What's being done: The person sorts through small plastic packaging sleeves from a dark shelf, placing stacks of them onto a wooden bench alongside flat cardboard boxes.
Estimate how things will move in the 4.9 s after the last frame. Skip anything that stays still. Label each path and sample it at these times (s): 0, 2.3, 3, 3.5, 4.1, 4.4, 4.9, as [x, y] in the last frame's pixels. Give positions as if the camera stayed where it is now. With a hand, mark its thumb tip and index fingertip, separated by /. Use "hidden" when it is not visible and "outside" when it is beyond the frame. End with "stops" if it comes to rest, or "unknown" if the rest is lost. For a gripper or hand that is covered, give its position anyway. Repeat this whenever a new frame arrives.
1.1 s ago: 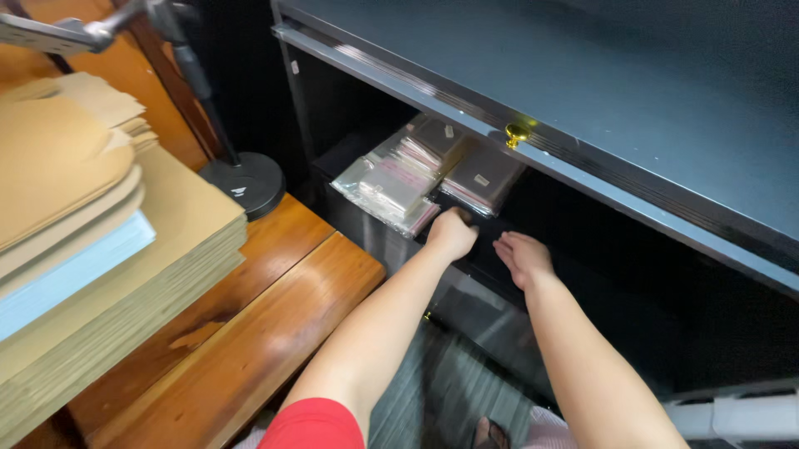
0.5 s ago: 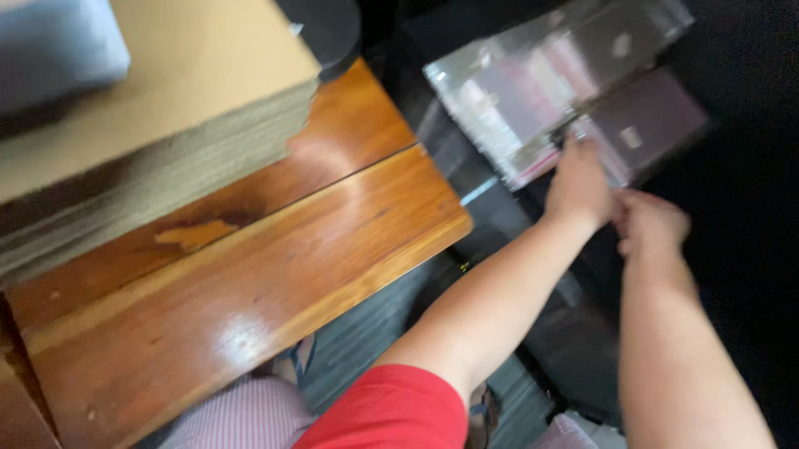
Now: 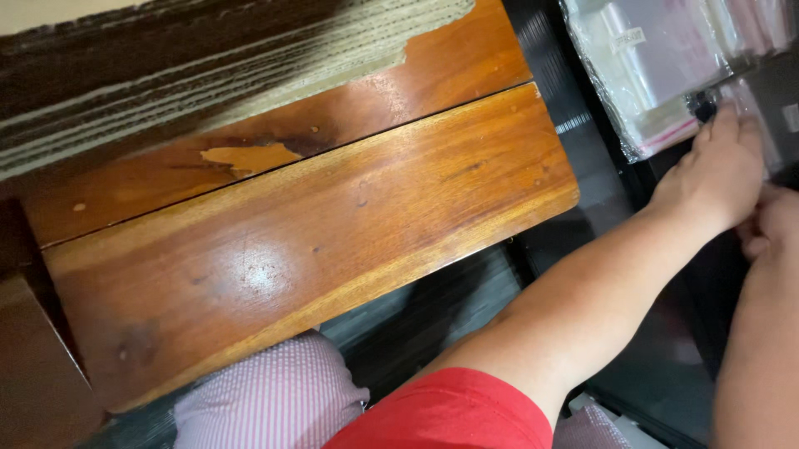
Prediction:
stack of wide pink-edged plastic sleeves: [772, 125] hidden hidden outside stops
small stack of clear plastic sleeves: [649, 62] [649, 62] [627, 38] [633, 146] [789, 319] [774, 308] [793, 289]
large stack of clear plastic sleeves: [730, 31] [730, 31] [730, 31] [730, 31] [730, 31] [730, 31] [740, 3]
left hand: [745, 117]/[726, 99] [796, 264]/outside [636, 46]/[555, 29] [646, 174]/[614, 157] outside/[775, 298] [788, 294]/[767, 278] [638, 12]/outside

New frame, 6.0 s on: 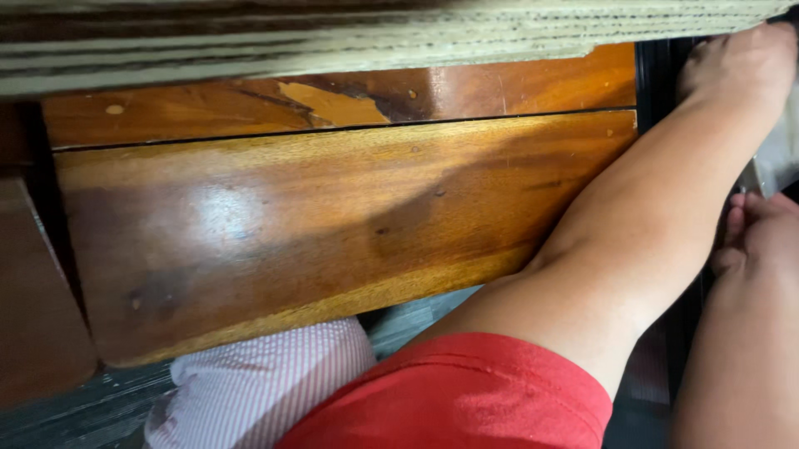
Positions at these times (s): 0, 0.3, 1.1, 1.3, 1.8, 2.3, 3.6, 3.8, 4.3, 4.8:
large stack of clear plastic sleeves: [780, 150] [796, 141] outside outside [797, 263] [793, 284] outside outside stops
pack of clear plastic sleeves: outside outside outside outside outside outside outside outside [775, 239] [756, 281]
left hand: [777, 37]/[770, 32] [748, 84]/[761, 86] [737, 151]/[738, 149] [735, 161]/[736, 158] [749, 195]/[751, 202] [737, 208]/[734, 222] [694, 243]/[704, 232] [737, 268]/[758, 252] [748, 262]/[763, 242] [783, 306]/[762, 260]
right hand: [754, 197]/[772, 188] [732, 226]/[745, 217] [724, 283]/[750, 281] [720, 293]/[751, 297] [700, 322]/[722, 330] [690, 339]/[708, 343] [693, 334]/[699, 333] [743, 342]/[751, 338] [748, 307]/[761, 298] [730, 321]/[733, 342]

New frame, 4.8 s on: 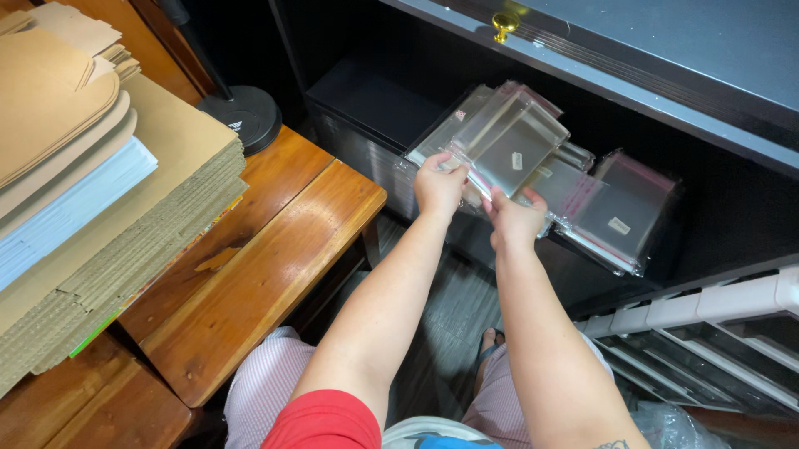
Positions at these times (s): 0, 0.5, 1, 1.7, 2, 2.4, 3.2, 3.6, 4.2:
pack of clear plastic sleeves: [516, 152] [496, 155] [453, 162] [310, 184] [311, 185] [312, 181] stops
pack of clear plastic sleeves: [497, 115] [497, 115] [497, 115] [497, 115] [497, 115] [497, 115] [505, 130] [509, 139] [462, 165]
left hand: [466, 168]/[450, 159] [470, 185]/[459, 170] [452, 185]/[436, 169] [311, 200]/[274, 188] [312, 205]/[278, 193] [310, 193]/[269, 185] [472, 165]/[459, 145] [469, 169]/[468, 167] [449, 173]/[432, 157]
right hand: [496, 187]/[526, 191] [507, 198]/[521, 189] [482, 205]/[497, 194] [351, 199]/[365, 179] [353, 202]/[365, 190] [362, 197]/[374, 182] [501, 164]/[518, 170] [515, 184]/[528, 180] [506, 204]/[509, 190]

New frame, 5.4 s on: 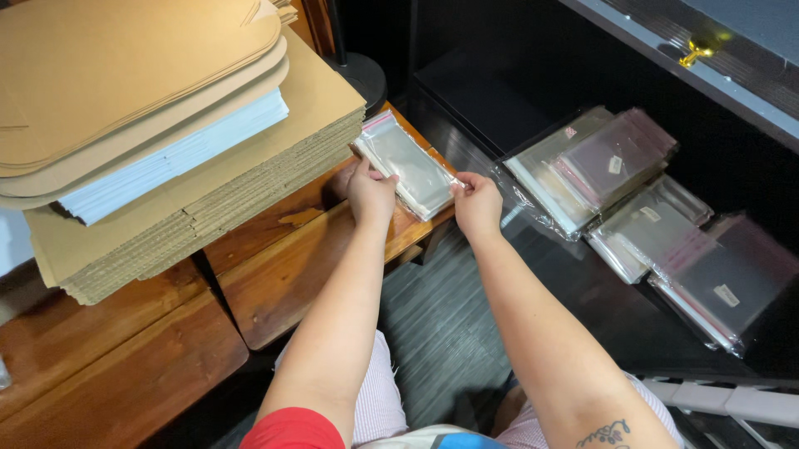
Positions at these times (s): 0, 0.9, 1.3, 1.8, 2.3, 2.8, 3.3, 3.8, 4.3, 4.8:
small stack of clear plastic sleeves: [650, 228] [650, 228] [650, 228] [650, 228] [650, 228] [650, 228] [650, 228] [654, 233] [653, 230] [701, 240]
pack of pink-topped plastic sleeves: [615, 156] [615, 156] [615, 156] [632, 163] [620, 162] [607, 186] [581, 188] [570, 184] [569, 182] [572, 176]
left hand: [398, 180]/[367, 160] [401, 187]/[374, 166] [404, 181]/[373, 163] [494, 186]/[485, 169] [552, 234]/[546, 222] [570, 199]/[549, 199] [559, 205]/[544, 197] [548, 200]/[535, 193] [545, 198]/[533, 191] [553, 199]/[545, 187]
right hand: [453, 188]/[457, 180] [464, 192]/[464, 180] [556, 181]/[579, 161] [580, 196]/[590, 179] [597, 203]/[598, 201] [597, 222]/[634, 220] [588, 226]/[597, 211] [664, 254]/[726, 242] [669, 244]/[717, 240] [653, 202]/[659, 202]

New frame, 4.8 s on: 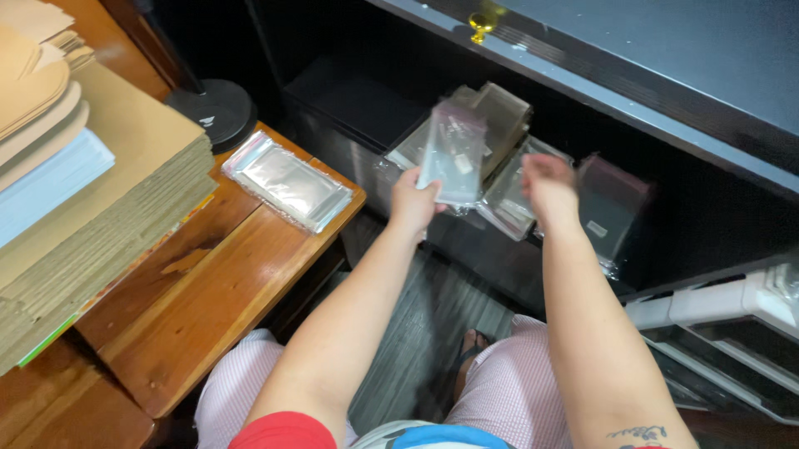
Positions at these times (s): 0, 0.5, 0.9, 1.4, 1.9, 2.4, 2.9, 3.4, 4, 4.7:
pack of pink-topped plastic sleeves: [453, 155] [575, 179] [590, 214] [592, 211] [593, 210] [593, 214] [598, 208] stops
pack of clear plastic sleeves: [498, 125] [498, 125] [498, 125] [498, 125] [498, 125] [498, 125] [500, 137] [499, 139] [512, 154] [466, 193]
left hand: [439, 179]/[432, 170] [543, 208]/[530, 194] [561, 254]/[548, 223] [516, 202]/[509, 191] [557, 240]/[550, 223] [541, 232]/[536, 219] [454, 176]/[450, 164] [465, 183]/[458, 168] [468, 174]/[459, 168] [461, 187]/[439, 173]
right hand: [526, 162]/[532, 161] [576, 208]/[595, 189] [591, 236]/[609, 228] [642, 203]/[658, 196] [608, 234]/[620, 227] [625, 229]/[632, 219] [496, 164]/[519, 164] [488, 170]/[508, 173] [523, 179]/[526, 182] [495, 215]/[504, 192]

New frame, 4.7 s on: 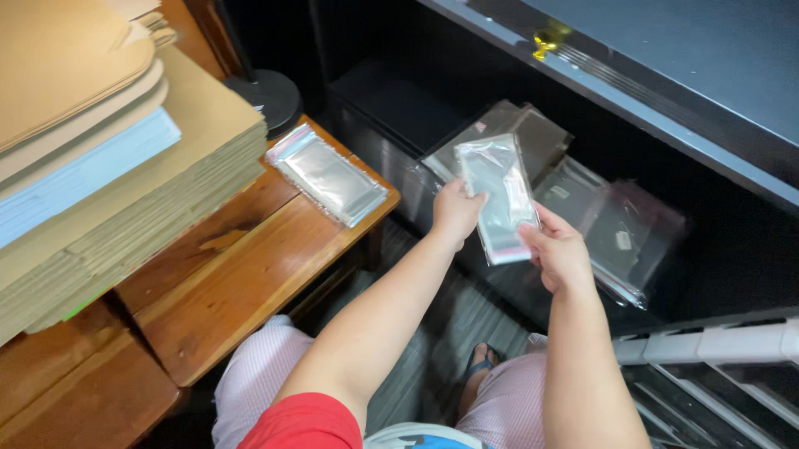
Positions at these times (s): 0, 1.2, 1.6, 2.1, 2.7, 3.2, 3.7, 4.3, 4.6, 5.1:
pack of clear plastic sleeves: [497, 200] [331, 168] stops
pack of clear plastic sleeves: [537, 140] [537, 140] [537, 140] [537, 140] [537, 140] [537, 140] [527, 152] [529, 163] [512, 180] [504, 173]
left hand: [489, 195]/[468, 180] [317, 175]/[285, 153] [322, 179]/[299, 160] [321, 181]/[298, 162] [321, 182]/[300, 164] [389, 160]/[381, 143] [484, 170]/[473, 164] [496, 184]/[486, 182] [486, 172]/[470, 164] [486, 167]/[472, 155]
right hand: [518, 226]/[529, 204] [375, 193]/[379, 173] [377, 193]/[371, 181] [376, 194]/[373, 186] [376, 195]/[373, 189] [469, 168]/[471, 162] [521, 194]/[534, 197] [521, 200]/[537, 197] [522, 220]/[533, 207] [519, 214]/[530, 195]

